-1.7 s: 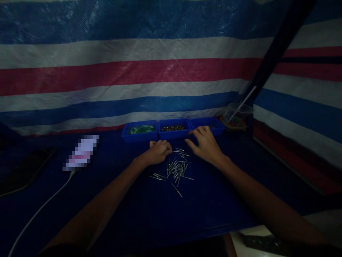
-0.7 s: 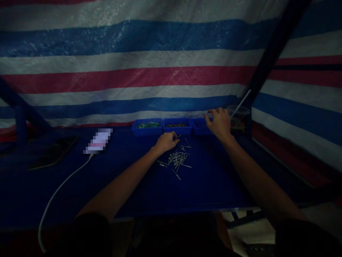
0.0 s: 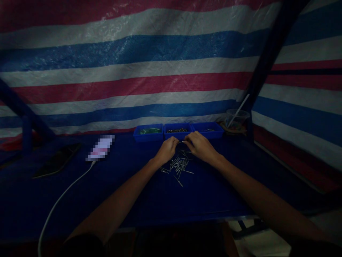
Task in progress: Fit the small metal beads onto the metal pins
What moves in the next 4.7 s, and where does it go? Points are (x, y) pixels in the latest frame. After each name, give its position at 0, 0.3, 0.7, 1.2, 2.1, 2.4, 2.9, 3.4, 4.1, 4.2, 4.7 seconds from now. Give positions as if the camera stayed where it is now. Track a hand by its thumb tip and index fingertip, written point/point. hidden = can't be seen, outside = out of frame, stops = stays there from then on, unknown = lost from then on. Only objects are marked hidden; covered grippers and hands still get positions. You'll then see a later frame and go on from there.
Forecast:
thin metal pin: (181, 141) (208, 120) hidden hidden hidden hidden hidden hidden hidden hidden hidden
thin metal pin: hidden hidden hidden hidden hidden hidden hidden (174, 145) (178, 145) (186, 136) hidden
left hand: (178, 140)/(178, 145) (179, 144)/(181, 147) (183, 148)/(183, 148) (176, 141)/(176, 146) (131, 105)/(138, 106) (122, 116)/(129, 116) (154, 132)/(155, 132) (171, 149)/(172, 148) (171, 152)/(174, 154) (170, 152)/(174, 154) (167, 155)/(169, 157)
right hand: (184, 143)/(184, 143) (205, 123)/(204, 127) (197, 132)/(202, 127) (184, 144)/(184, 145) (185, 139)/(185, 137) (168, 155)/(169, 153) (163, 169)/(166, 168) (175, 146)/(172, 145) (185, 139)/(188, 150) (191, 132)/(192, 142) (214, 127)/(215, 129)

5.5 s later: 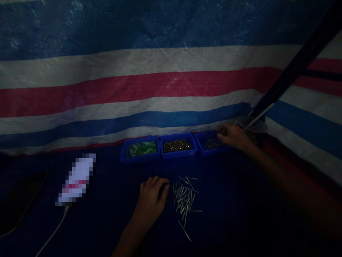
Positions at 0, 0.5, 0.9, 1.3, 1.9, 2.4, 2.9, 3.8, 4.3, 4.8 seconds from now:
thin metal pin: hidden (164, 200) (178, 195) (221, 139) hidden hidden hidden hidden hidden hidden
thin metal pin: hidden hidden hidden hidden (174, 189) (217, 143) hidden hidden hidden hidden
thin metal pin: hidden hidden hidden hidden hidden hidden hidden (176, 190) (215, 134) hidden
left hand: (168, 186)/(171, 184) (160, 200)/(163, 201) (174, 190)/(173, 200) (173, 191)/(175, 187) (171, 185)/(166, 191) (176, 192)/(172, 191) (169, 189)/(172, 190) (168, 186)/(171, 192) (176, 194)/(175, 194) (177, 196)/(180, 198)
right hand: (218, 134)/(217, 132) (186, 165)/(185, 155) (177, 198)/(179, 200) (222, 145)/(222, 146) (179, 196)/(176, 187) (221, 147)/(218, 148) (180, 188)/(178, 181) (181, 196)/(178, 187) (215, 145)/(219, 136) (185, 195)/(182, 194)

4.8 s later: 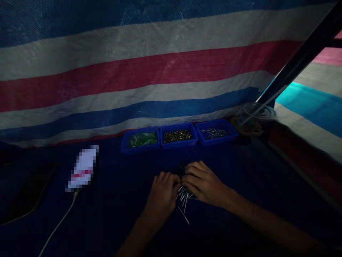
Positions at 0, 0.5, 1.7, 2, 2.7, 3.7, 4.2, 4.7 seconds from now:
thin metal pin: hidden hidden hidden hidden hidden hidden (177, 176) (199, 147)
left hand: (177, 184)/(179, 186) (173, 182)/(175, 183) (172, 182)/(174, 182) (170, 180)/(172, 180) (175, 178)/(177, 177) (173, 169)/(174, 177) (172, 175)/(172, 179) (181, 170)/(181, 169)
right hand: (184, 183)/(182, 182) (216, 132)/(220, 127) (192, 164)/(191, 152) (183, 180)/(182, 177) (188, 169)/(189, 175) (191, 165)/(193, 171) (184, 175)/(182, 165) (204, 152)/(199, 152)

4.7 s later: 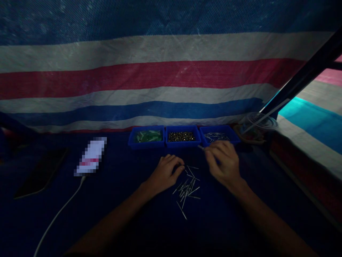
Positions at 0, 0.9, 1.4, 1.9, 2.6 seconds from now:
left hand: (183, 168)/(183, 168) (185, 172)/(185, 169) (183, 172)/(183, 174) (175, 162)/(177, 162) (162, 180)/(164, 173)
right hand: (206, 152)/(202, 152) (212, 145)/(211, 148) (189, 163)/(188, 158) (197, 159)/(195, 162) (173, 174)/(170, 167)

